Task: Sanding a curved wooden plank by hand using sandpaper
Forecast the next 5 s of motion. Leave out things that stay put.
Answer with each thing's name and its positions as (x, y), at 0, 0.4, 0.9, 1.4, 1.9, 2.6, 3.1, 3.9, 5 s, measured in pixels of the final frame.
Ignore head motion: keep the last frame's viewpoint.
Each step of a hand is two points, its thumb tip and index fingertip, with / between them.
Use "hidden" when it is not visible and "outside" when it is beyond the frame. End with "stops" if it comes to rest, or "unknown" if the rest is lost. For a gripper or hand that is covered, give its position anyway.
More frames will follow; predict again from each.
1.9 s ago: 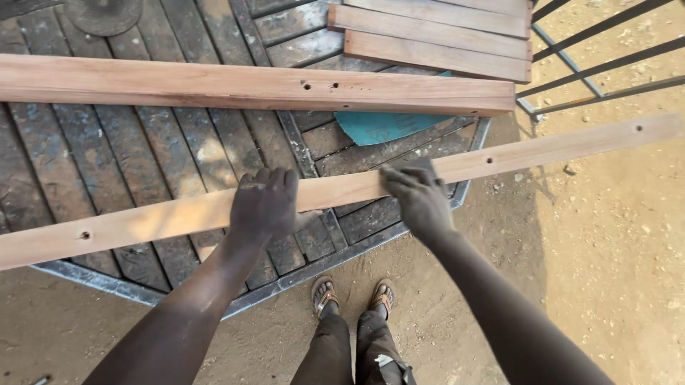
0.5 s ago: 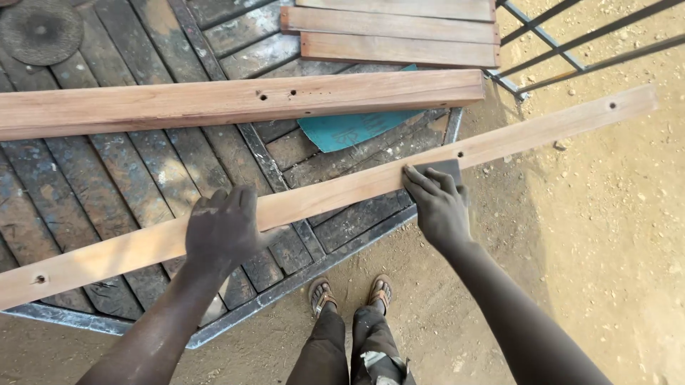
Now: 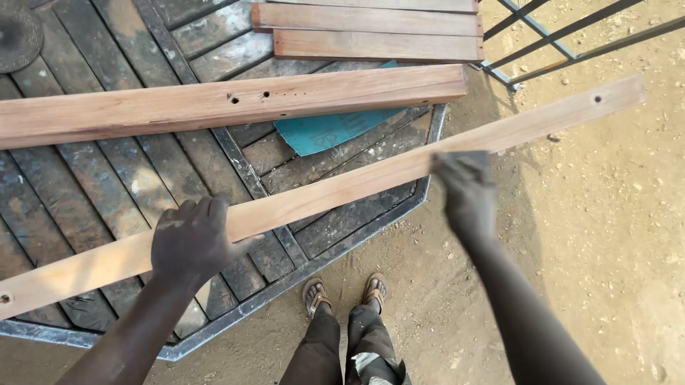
long curved wooden plank: (236, 221) (236, 218) (243, 216) (240, 217) (233, 218) (233, 222) (241, 218) (232, 220) (200, 237)
folded dark grey sandpaper: (463, 169) (471, 171) (351, 210) (368, 206) (475, 166) (286, 214) (258, 235) (181, 255) (199, 245)
left hand: (256, 231)/(219, 209) (263, 226)/(223, 207) (256, 229)/(220, 203) (261, 232)/(220, 202) (246, 233)/(220, 203) (257, 238)/(219, 206) (165, 267)/(130, 240) (164, 266)/(126, 238) (107, 271)/(100, 252)
right hand: (450, 180)/(432, 170) (459, 178)/(440, 170) (340, 229)/(322, 209) (348, 221)/(339, 201) (452, 164)/(445, 148) (267, 232)/(253, 211) (241, 266)/(227, 236) (159, 292)/(133, 271) (179, 276)/(160, 244)

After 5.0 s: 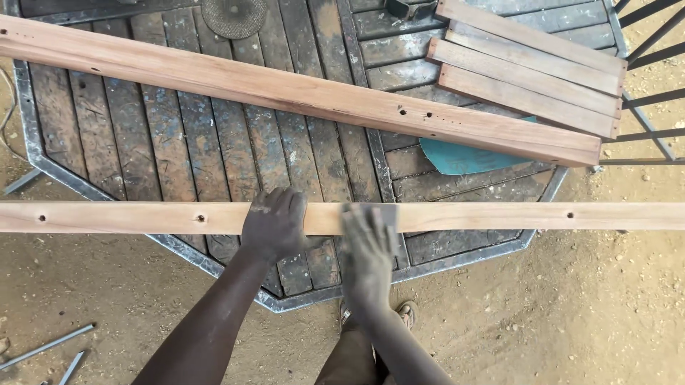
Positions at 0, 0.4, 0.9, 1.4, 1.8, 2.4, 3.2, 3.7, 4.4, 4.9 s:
long curved wooden plank: (383, 217) (390, 216) (390, 215) (390, 211) (381, 212) (376, 218) (395, 220) (380, 215) (396, 224) (391, 236)
folded dark grey sandpaper: (372, 222) (494, 224) (492, 225) (479, 228) (393, 225) (389, 203) (523, 217) (433, 237) (468, 363) (453, 293)
left hand: (302, 220)/(303, 203) (308, 221)/(305, 202) (315, 210)/(307, 202) (325, 224)/(305, 198) (317, 224)/(295, 201) (307, 222)/(294, 208) (332, 222)/(310, 210) (318, 231)/(298, 203) (336, 247)/(314, 198) (369, 252)/(335, 216)
right hand: (346, 243)/(342, 212) (467, 232)/(474, 208) (470, 241)/(467, 216) (456, 248)/(457, 220) (385, 255)/(370, 233) (380, 211)/(369, 208) (508, 232)/(497, 214) (407, 254)/(413, 228) (483, 357)/(470, 361) (470, 278)/(466, 277)

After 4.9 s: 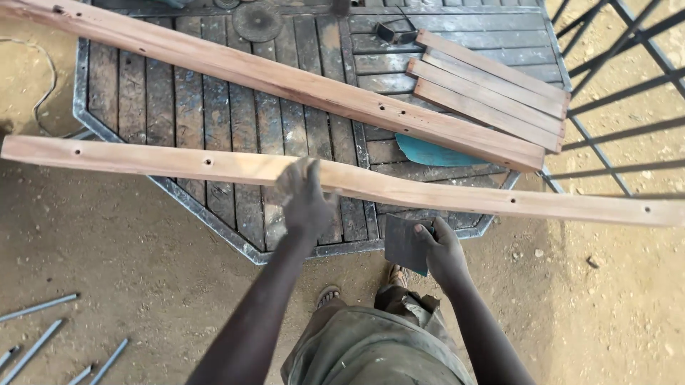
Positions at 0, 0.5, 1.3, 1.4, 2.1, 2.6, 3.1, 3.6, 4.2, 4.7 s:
long curved wooden plank: (359, 182) (375, 186) (372, 179) (365, 177) (351, 173) (354, 177) (354, 167) (362, 172) (360, 178) (351, 174)
folded dark grey sandpaper: (407, 243) (405, 189) (404, 176) (392, 175) (384, 172) (321, 155) (358, 157) (383, 167) (352, 152) (325, 152)
left hand: (340, 191)/(316, 161) (402, 197)/(392, 196) (289, 159)/(283, 171) (293, 159)/(284, 188) (265, 180)/(271, 156) (272, 164)/(288, 150) (267, 169)/(274, 150) (275, 174)/(283, 160) (275, 176)/(286, 157) (285, 188)/(290, 169)
right hand: (421, 229)/(418, 231) (399, 196)/(406, 163) (394, 178)/(390, 154) (386, 174)/(379, 153) (369, 163)/(367, 148) (313, 139)/(311, 129) (349, 159)/(351, 137) (375, 156)/(372, 145) (348, 136)/(339, 127) (322, 129)/(314, 114)

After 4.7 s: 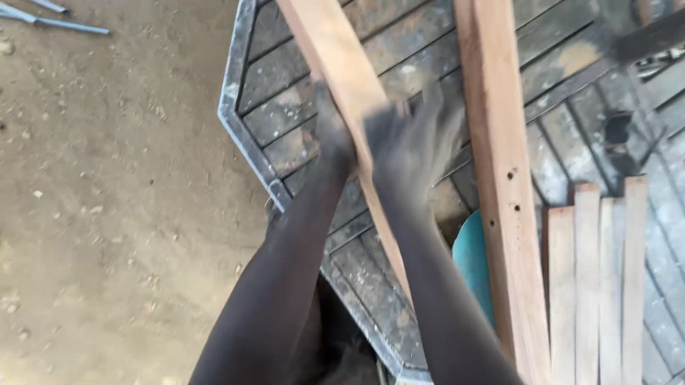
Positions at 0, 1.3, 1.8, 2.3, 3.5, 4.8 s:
long curved wooden plank: (379, 187) (379, 209) (388, 216) (381, 221) (410, 242) (388, 248)
folded dark grey sandpaper: (390, 128) (339, 107) (395, 247) (347, 132) (489, 322) (437, 361)
left hand: (312, 105)/(344, 101) (308, 113)/(341, 101) (303, 115)/(338, 105) (335, 117)/(367, 107) (340, 156)/(369, 161) (393, 315)/(424, 283)
right hand: (424, 102)/(441, 78) (348, 74)/(367, 40) (396, 232)/(410, 216) (344, 105)/(366, 86) (509, 291)/(502, 289) (453, 329)/(450, 323)

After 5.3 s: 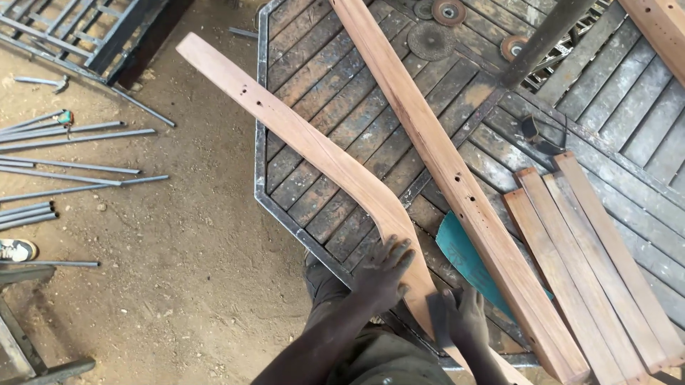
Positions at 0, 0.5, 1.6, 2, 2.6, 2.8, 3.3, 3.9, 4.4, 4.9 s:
long curved wooden plank: (401, 241) (411, 229) (411, 229) (411, 229) (411, 229) (411, 229) (411, 229) (411, 229) (411, 229) (436, 244)
folded dark grey sandpaper: (444, 317) (405, 245) (390, 211) (327, 164) (252, 95) (257, 92) (212, 41) (335, 138) (359, 170) (376, 172)
left hand: (406, 287)/(413, 252) (397, 235)/(389, 237) (384, 232)/(378, 217) (327, 192)/(320, 179) (252, 117)/(250, 110) (250, 112)/(249, 106) (209, 61)/(205, 51) (322, 161)/(325, 149) (292, 177)/(291, 180) (206, 72)/(188, 60)
right hand: (447, 293)/(459, 295) (402, 235)/(425, 212) (387, 243)/(383, 219) (330, 192)/(321, 177) (253, 118)/(243, 102) (257, 120)/(248, 101) (220, 73)/(209, 54) (326, 163)/(324, 144) (333, 193)/(350, 168) (344, 186)/(364, 158)

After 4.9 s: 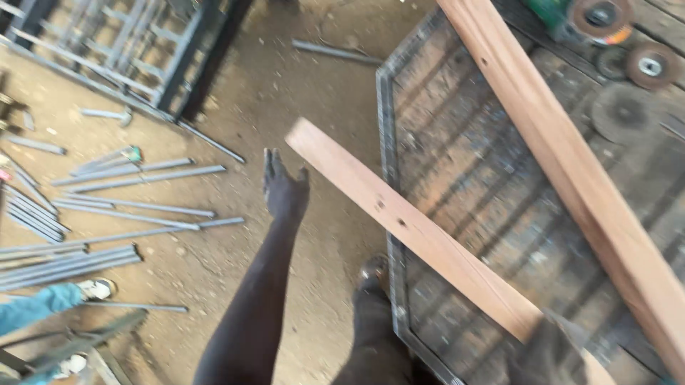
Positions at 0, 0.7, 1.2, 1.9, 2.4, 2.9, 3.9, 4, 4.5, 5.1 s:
long curved wooden plank: (589, 369) outside (598, 373) (580, 368) stops
folded dark grey sandpaper: (557, 334) (580, 346) (550, 304) (520, 322) (460, 238) (373, 167) (450, 240) (422, 210) (382, 159) (405, 190)
left hand: (303, 169)/(276, 152) (367, 119)/(344, 116) (390, 98)/(383, 112) (388, 95)/(383, 77) (385, 99)/(379, 82) stops
right hand: (500, 333)/(532, 305) (548, 337)/(569, 343) (543, 282)/(565, 296) (551, 317)/(567, 343) (439, 226)/(458, 216) (349, 165)/(353, 151) (437, 223)/(447, 218) (394, 190)/(411, 190) (361, 151)/(366, 139) (376, 191)/(392, 177)

